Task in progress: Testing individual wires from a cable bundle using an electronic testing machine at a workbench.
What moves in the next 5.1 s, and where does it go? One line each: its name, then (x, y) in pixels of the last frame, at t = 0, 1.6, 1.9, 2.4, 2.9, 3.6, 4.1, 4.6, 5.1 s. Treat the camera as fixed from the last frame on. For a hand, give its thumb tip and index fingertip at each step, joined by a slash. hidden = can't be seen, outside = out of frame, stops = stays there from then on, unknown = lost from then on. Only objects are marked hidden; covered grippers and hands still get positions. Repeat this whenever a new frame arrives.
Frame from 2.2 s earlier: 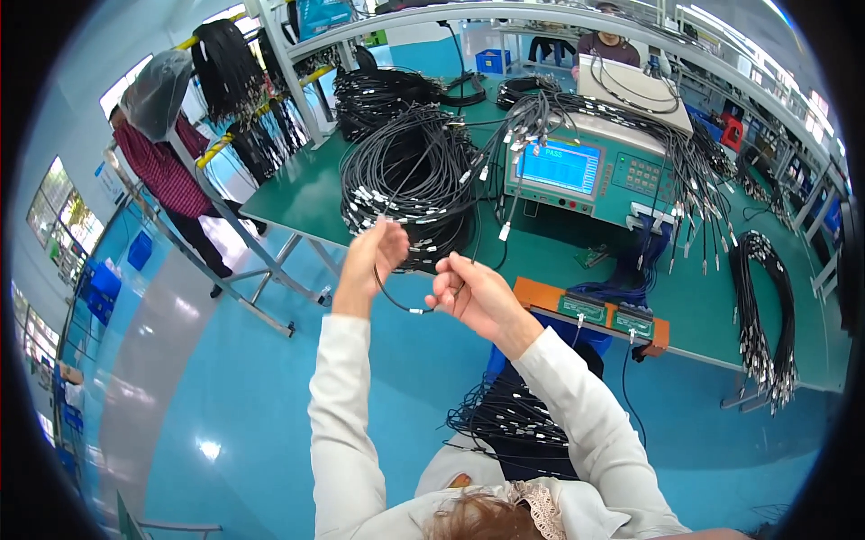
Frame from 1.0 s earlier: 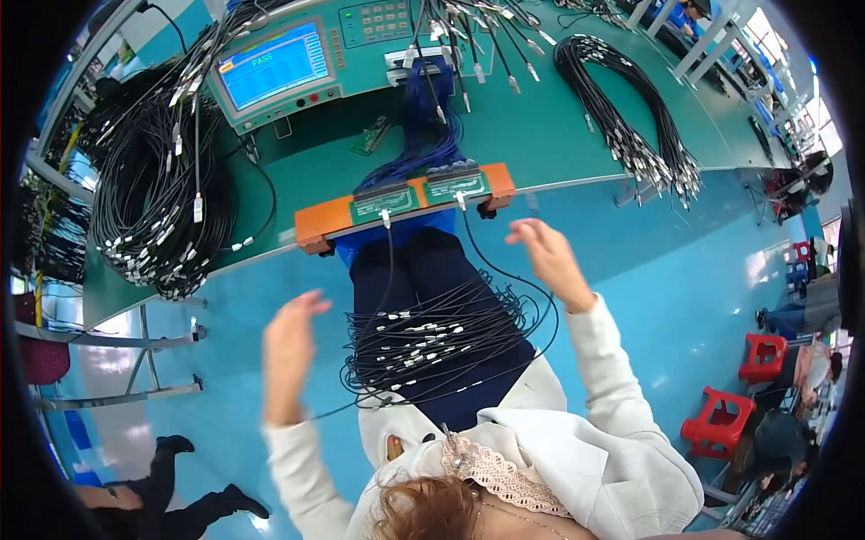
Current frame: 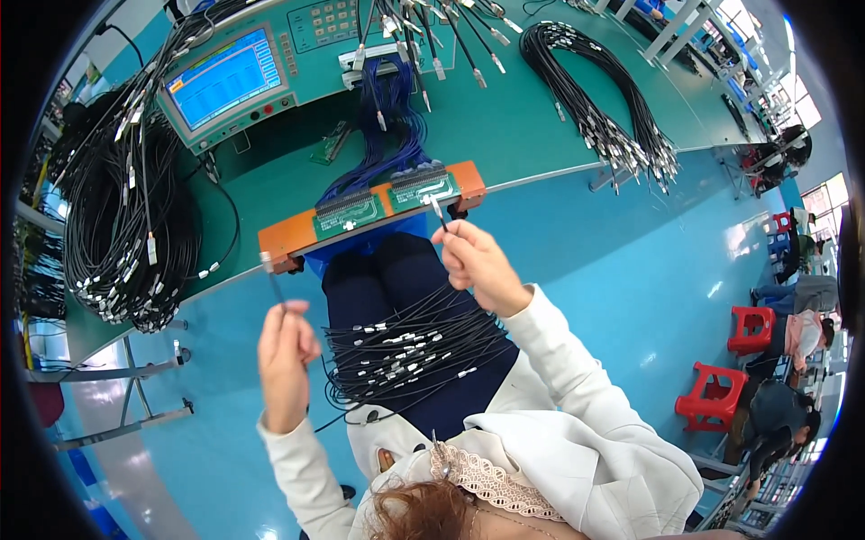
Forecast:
black cable with metal connectors: (399, 394) (411, 392) (410, 390) (419, 384) (432, 393) stops
black cable with metal connectors: hidden hidden hidden hidden hidden (64, 298) (271, 436) (339, 440) (389, 420)
left hand: (286, 316)/(301, 310) (355, 249)/(371, 255) (354, 250)/(369, 256) (356, 244)/(371, 251) (326, 252)/(335, 252) (68, 317)/(62, 304) (178, 392)/(173, 376) (122, 442)/(130, 438) (327, 298)/(327, 284)

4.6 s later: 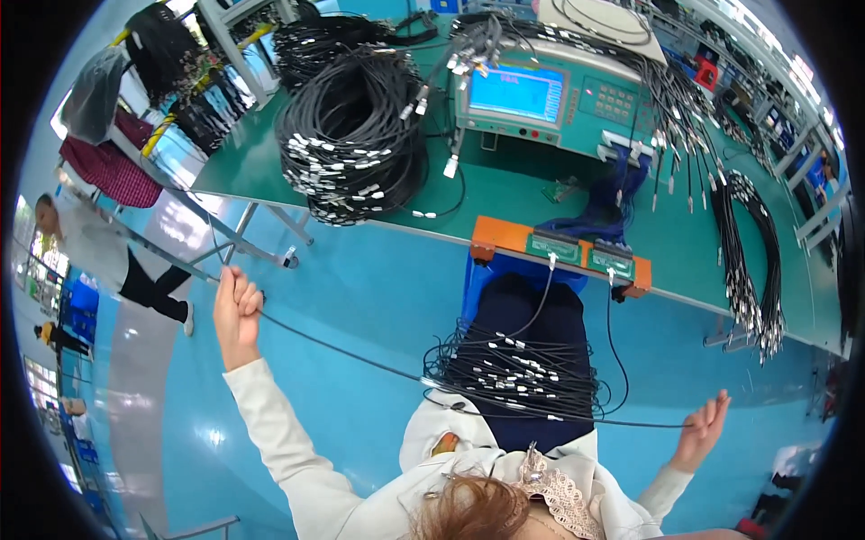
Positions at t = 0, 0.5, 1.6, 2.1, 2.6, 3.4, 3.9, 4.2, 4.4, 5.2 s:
black cable with metal connectors: (534, 409) (534, 409) (656, 403) (561, 420) (524, 405) (525, 395) stops
black cable with metal connectors: (466, 393) (485, 411) (635, 395) (499, 467) (505, 438) (507, 425) (506, 427) (507, 428) (508, 427) (518, 410)
left hand: (223, 264)/(237, 268) (511, 294)/(512, 285) (338, 192)/(345, 161) (435, 224)/(444, 213) (533, 276)/(538, 288) (539, 284)/(546, 294) (539, 280)/(550, 291) (540, 280)/(551, 292) (541, 280)/(552, 292) (546, 277)/(552, 289)
right hand: (728, 402)/(722, 399) (622, 300)/(613, 302) (792, 322)/(774, 312) (676, 316)/(661, 322) (604, 296)/(596, 303) (609, 284)/(597, 293) stops

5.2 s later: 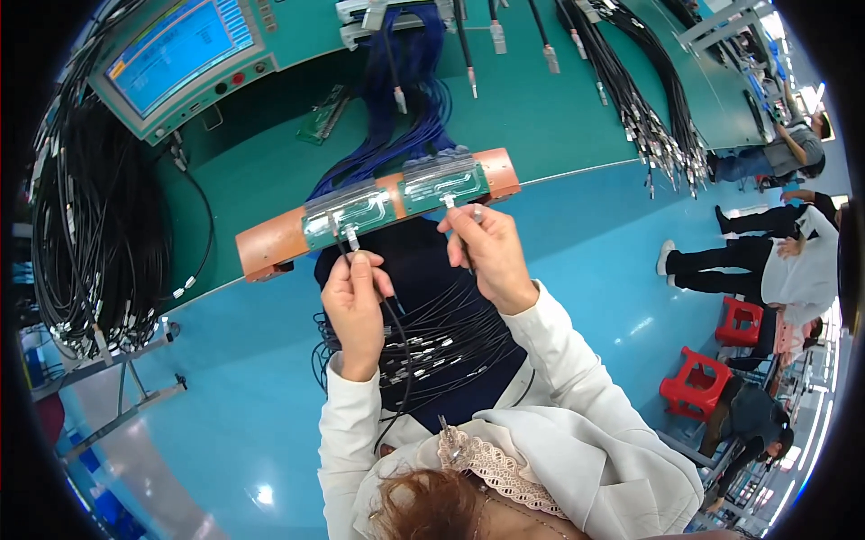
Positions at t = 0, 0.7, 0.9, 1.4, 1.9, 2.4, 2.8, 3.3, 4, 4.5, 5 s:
black cable with metal connectors: (432, 378) (435, 368) (441, 375) (432, 369) (432, 369) (439, 358) (437, 362) hidden hidden hidden hidden
black cable with metal connectors: (426, 443) (422, 423) (421, 417) (419, 404) (411, 404) (446, 366) (423, 389) (432, 376) (441, 393) (441, 390) (434, 402)
left hand: (361, 257)/(379, 263) (328, 259)/(340, 253) (319, 274)/(326, 264) (249, 342)/(261, 335) (337, 309)/(348, 306) (374, 303)/(372, 303) (237, 393)/(251, 400) (188, 427)/(192, 415) (372, 285)/(400, 284) (370, 273)/(391, 278) (362, 263)/(383, 269)
right hand: (454, 211)/(443, 230) (414, 213)/(412, 240) (456, 217)/(447, 224) (557, 222)/(539, 228) (534, 230)/(520, 239) (433, 259)/(437, 267) (582, 260)/(568, 258) (629, 229)/(610, 225) (473, 224)/(455, 243) (452, 214)/(435, 233) (454, 220)/(441, 232)

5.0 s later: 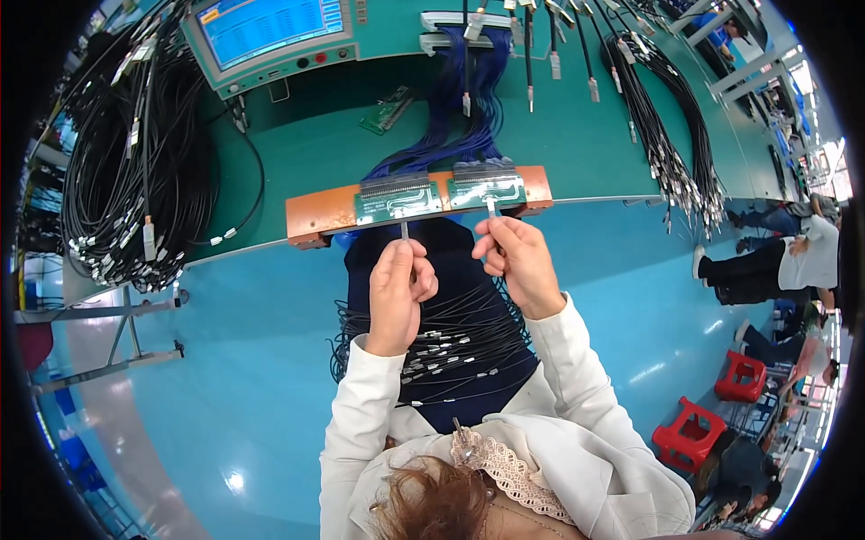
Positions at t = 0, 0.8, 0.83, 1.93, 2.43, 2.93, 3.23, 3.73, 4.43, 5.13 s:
black cable with metal connectors: (439, 400) (446, 400) (444, 400) (447, 385) (447, 385) (447, 385) (447, 385) (447, 385) (422, 382) hidden
black cable with metal connectors: hidden hidden hidden (80, 247) (53, 241) (281, 352) (329, 449) (415, 412) (473, 376) (449, 391)
left hand: (403, 244)/(421, 253) (406, 235)/(419, 240) (407, 234)/(420, 239) (82, 253)/(78, 245) (58, 253)/(52, 234) (275, 381)/(240, 373) (147, 282)/(171, 256) (322, 325)/(325, 300) (217, 383)/(216, 369) (367, 289)/(387, 288)
right hand: (493, 221)/(479, 230) (494, 219)/(479, 229) (494, 219)/(480, 228) (560, 248)/(548, 261) (522, 267)/(511, 280) (296, 238)/(275, 253) (370, 381)/(366, 392) (559, 286)/(546, 269) (643, 296)/(630, 290) (510, 253)/(492, 248)

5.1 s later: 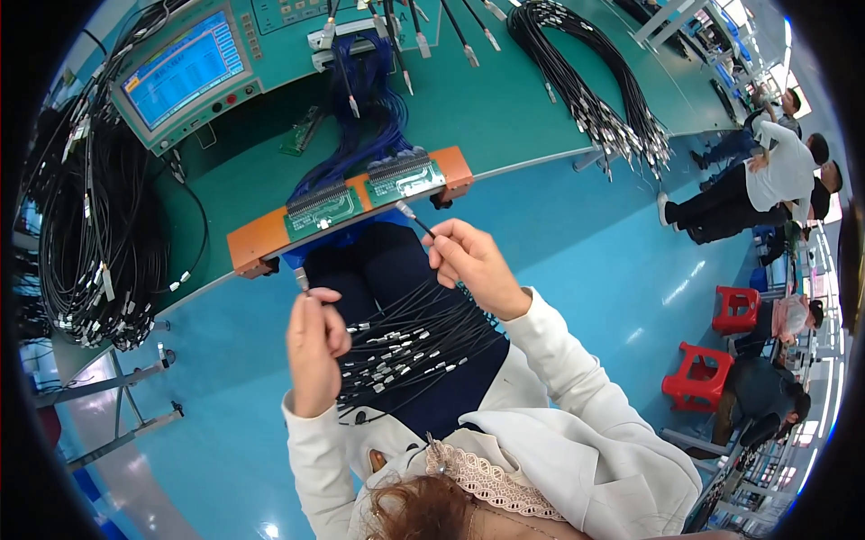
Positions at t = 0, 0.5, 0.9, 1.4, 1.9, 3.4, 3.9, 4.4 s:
black cable with metal connectors: (412, 385) (404, 369) (400, 370) (397, 369) (388, 374) (386, 364) stops
left hand: (312, 302)/(332, 298) (337, 266)/(356, 269) (340, 265)/(360, 269) unknown
right hand: (440, 238)/(423, 238) (428, 221)/(419, 230) (422, 221)/(416, 229) stops

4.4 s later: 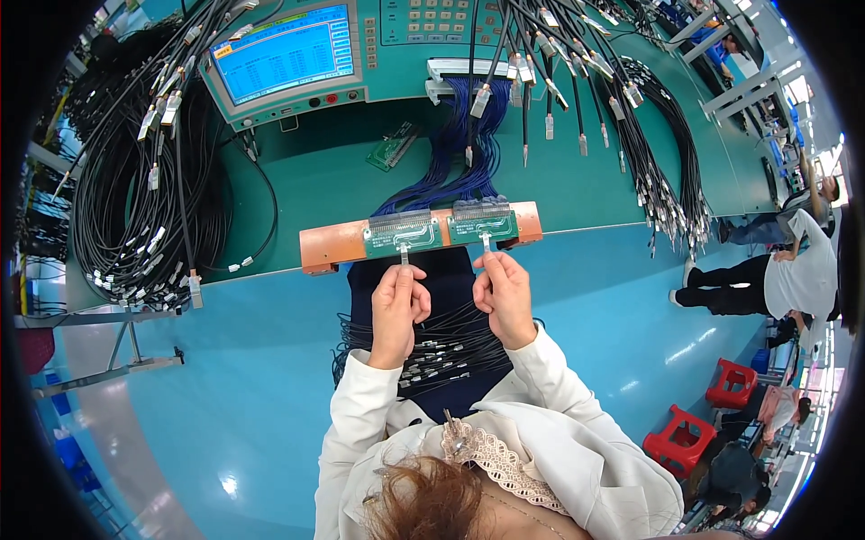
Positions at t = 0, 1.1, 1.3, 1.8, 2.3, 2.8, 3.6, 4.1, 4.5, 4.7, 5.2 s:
black cable with metal connectors: (435, 382) (412, 415) (404, 423) (404, 423) (404, 423) (436, 382) (631, 490) (465, 433) (439, 398) stops
left hand: (407, 269)/(422, 275) (363, 284)/(359, 277) (103, 309)/(99, 300) (127, 276)/(122, 267) (86, 259)/(75, 237) (416, 286)/(429, 294) (311, 457)/(317, 413) (333, 306)/(350, 297) (404, 280)/(416, 285) stops
right hand: (489, 255)/(479, 264) (515, 245)/(505, 252) (508, 270)/(501, 282) (437, 310)/(432, 322) (407, 340)/(408, 346) (480, 269)/(472, 276) (646, 341)/(658, 322) (539, 289)/(519, 299) (488, 257)/(473, 271) (488, 254)/(472, 269) (490, 248)/(473, 261)

